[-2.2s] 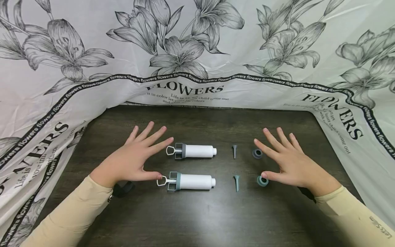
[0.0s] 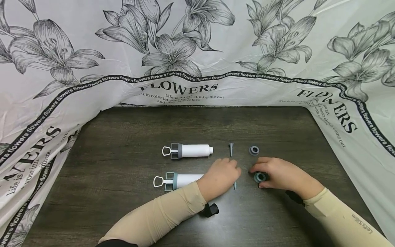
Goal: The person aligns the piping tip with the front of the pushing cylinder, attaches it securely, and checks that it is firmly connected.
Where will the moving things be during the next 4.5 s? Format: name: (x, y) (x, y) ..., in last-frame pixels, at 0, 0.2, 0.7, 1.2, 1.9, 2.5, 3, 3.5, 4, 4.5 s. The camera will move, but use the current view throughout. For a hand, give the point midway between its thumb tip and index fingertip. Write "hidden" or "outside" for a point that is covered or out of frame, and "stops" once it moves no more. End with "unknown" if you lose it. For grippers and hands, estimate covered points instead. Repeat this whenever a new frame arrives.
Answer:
teal piping tip: (235, 185) (235, 185) (236, 191) (239, 186) (241, 178) (241, 167) (241, 170) (243, 169) (252, 171) (253, 170)
teal screw ring: (260, 178) (260, 178) (260, 177) (260, 176) (261, 175) (255, 168) (251, 171) stops
left hand: (232, 175) (232, 176) (234, 183) (232, 181) (229, 175) (228, 167) (232, 171) (239, 171) (244, 174) (245, 171)
right hand: (254, 181) (255, 182) (255, 182) (256, 181) (257, 178) (255, 171) (251, 173) (251, 168) (251, 168) (248, 168)

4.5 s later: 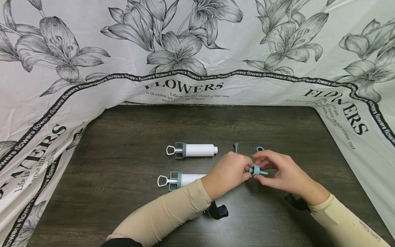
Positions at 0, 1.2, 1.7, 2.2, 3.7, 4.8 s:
white piping cylinder with teal collar: (188, 179) (188, 179) (188, 179) (188, 179) (201, 181) (218, 173)
left hand: (251, 173) (250, 168) (251, 169) (249, 168) (202, 183) (218, 175)
right hand: (254, 169) (254, 171) (254, 170) (255, 169) (253, 171) (251, 177)

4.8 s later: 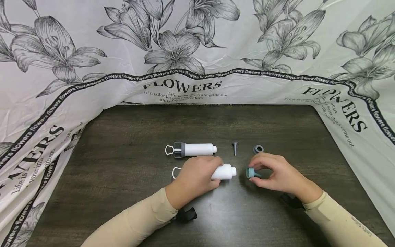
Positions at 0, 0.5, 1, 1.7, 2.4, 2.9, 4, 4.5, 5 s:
white piping cylinder with teal collar: (217, 172) (223, 172) (230, 175) stops
left hand: (217, 174) (222, 174) (229, 177) (231, 178) (231, 178) (230, 178) stops

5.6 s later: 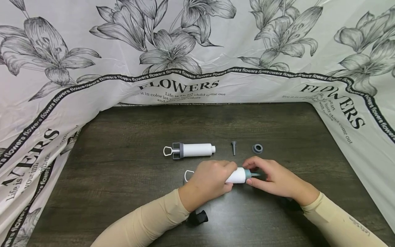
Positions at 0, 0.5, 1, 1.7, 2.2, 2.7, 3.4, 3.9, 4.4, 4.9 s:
white piping cylinder with teal collar: (231, 176) (230, 176) (230, 176) (230, 179) (224, 180) (209, 183) (201, 186) (201, 186) (198, 190) (198, 190)
teal piping tip: (254, 174) (254, 174) (254, 175) (253, 176) (247, 175) (232, 179) (224, 181) (225, 182) (228, 184) (228, 184)
teal screw ring: (248, 174) (247, 175) (247, 176) (247, 177) (241, 176) (226, 179) (218, 182) (219, 182) stops
left hand: (229, 179) (228, 179) (229, 179) (229, 183) (223, 182) (210, 185) (204, 188) (205, 189) (214, 189) (233, 163)
right hand: (244, 176) (246, 180) (246, 179) (244, 182) (238, 181) (223, 184) (215, 186) (215, 187) (220, 178) (252, 145)

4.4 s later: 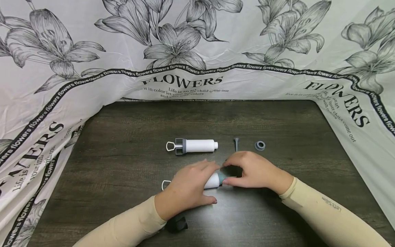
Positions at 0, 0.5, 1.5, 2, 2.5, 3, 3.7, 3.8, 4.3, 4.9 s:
gray screw ring: (260, 145) (260, 145) (261, 145) (261, 144) (261, 145) (260, 145) (261, 146) (262, 146) (259, 142) (252, 146)
left hand: (217, 185) (236, 160) (236, 142) (237, 144) (234, 145) (233, 143) (235, 141) (234, 142) (234, 141) (228, 147)
right hand: (222, 174) (255, 142) (258, 145) (258, 146) (258, 146) (258, 146) (259, 146) (259, 145) (259, 144) (251, 149)

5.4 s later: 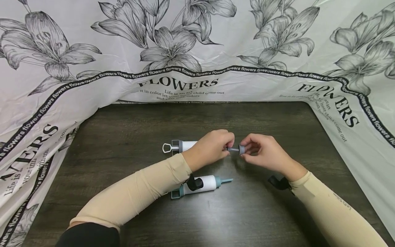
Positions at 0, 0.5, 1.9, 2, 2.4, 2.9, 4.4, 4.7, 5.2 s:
white piping cylinder with gray collar: (188, 145) (188, 145) (188, 145) (188, 145) (188, 145) (188, 145) (197, 146) stops
gray piping tip: (233, 149) (239, 150) (245, 153) (245, 153) (244, 155) (244, 155) (244, 151) stops
left hand: (227, 151) (230, 152) (233, 150) (234, 150) (233, 150) (232, 150) (202, 145) (200, 147) (198, 151)

